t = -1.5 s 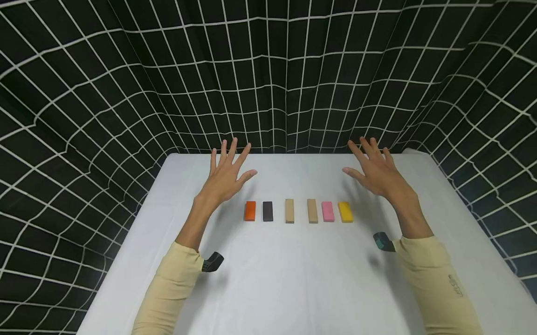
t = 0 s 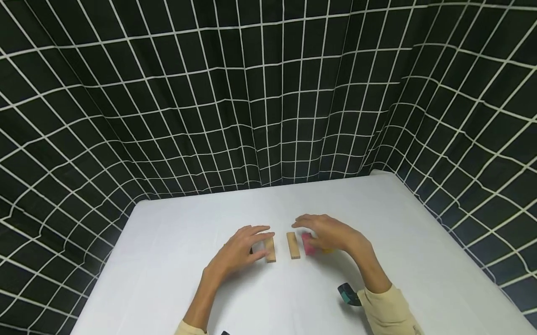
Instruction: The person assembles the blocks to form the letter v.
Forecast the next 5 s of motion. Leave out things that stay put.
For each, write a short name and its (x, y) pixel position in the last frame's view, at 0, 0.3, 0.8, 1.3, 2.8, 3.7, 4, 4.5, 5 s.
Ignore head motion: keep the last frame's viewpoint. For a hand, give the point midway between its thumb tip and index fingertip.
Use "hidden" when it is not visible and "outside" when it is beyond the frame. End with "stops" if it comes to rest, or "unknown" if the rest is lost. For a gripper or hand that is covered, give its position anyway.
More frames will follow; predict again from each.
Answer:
left hand: (277, 245) (280, 254) stops
right hand: (306, 235) (306, 246) (301, 252) (297, 251) stops

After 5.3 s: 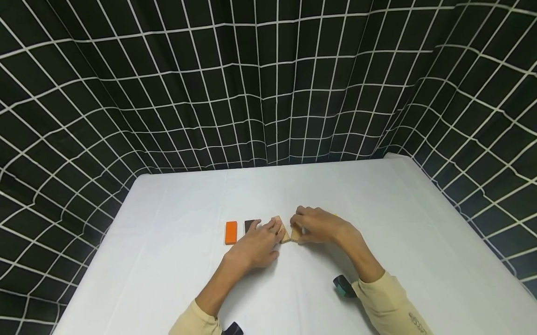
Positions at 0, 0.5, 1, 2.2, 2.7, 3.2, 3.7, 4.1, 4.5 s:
pink block: hidden hidden hidden (317, 228) (317, 229) (317, 228) (316, 221) (315, 208) (312, 201)
right hand: (302, 234) (301, 235) (301, 235) (323, 231) (321, 233) (321, 232) (320, 224) (317, 212) (314, 205)

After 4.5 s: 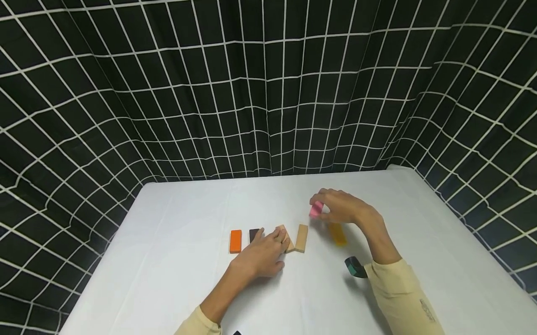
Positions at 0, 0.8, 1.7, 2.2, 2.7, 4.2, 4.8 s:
pink block: (316, 209) (307, 213) stops
right hand: (318, 213) (310, 218) (310, 219) (310, 221) (310, 222) (312, 221) (322, 218)

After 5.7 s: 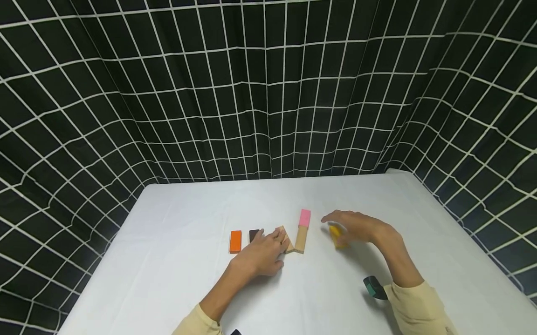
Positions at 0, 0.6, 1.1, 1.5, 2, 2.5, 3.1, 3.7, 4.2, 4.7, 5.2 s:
yellow block: (337, 236) (337, 236) (338, 237) (339, 237) (340, 233) (331, 213) (316, 199) (308, 201) (306, 202) (307, 204) (308, 205)
right hand: (336, 234) (346, 244) (341, 241) (343, 243) (342, 236) (334, 216) (319, 202) (311, 204) (308, 206) (309, 208) (314, 210)

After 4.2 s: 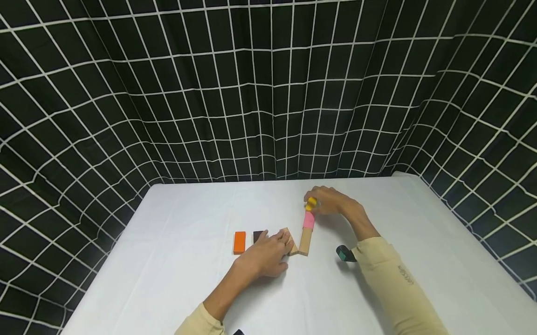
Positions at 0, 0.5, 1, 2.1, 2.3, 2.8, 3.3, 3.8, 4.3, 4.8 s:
left hand: (295, 254) (295, 255) (296, 256) (297, 259) (296, 259) (293, 256) (284, 230) (266, 237) (268, 245) (268, 235)
right hand: (313, 208) (314, 210) (319, 212) (328, 224) (326, 224) stops

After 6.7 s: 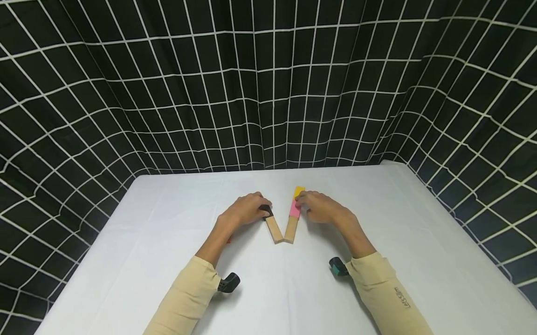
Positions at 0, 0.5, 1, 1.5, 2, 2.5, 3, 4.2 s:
orange block: (230, 239) (230, 239) (230, 239) (230, 239) (230, 239) (223, 237) (225, 237) (257, 194)
left hand: (275, 210) (275, 208) (270, 206) (243, 225) (231, 234) (233, 239) (234, 240) (267, 194)

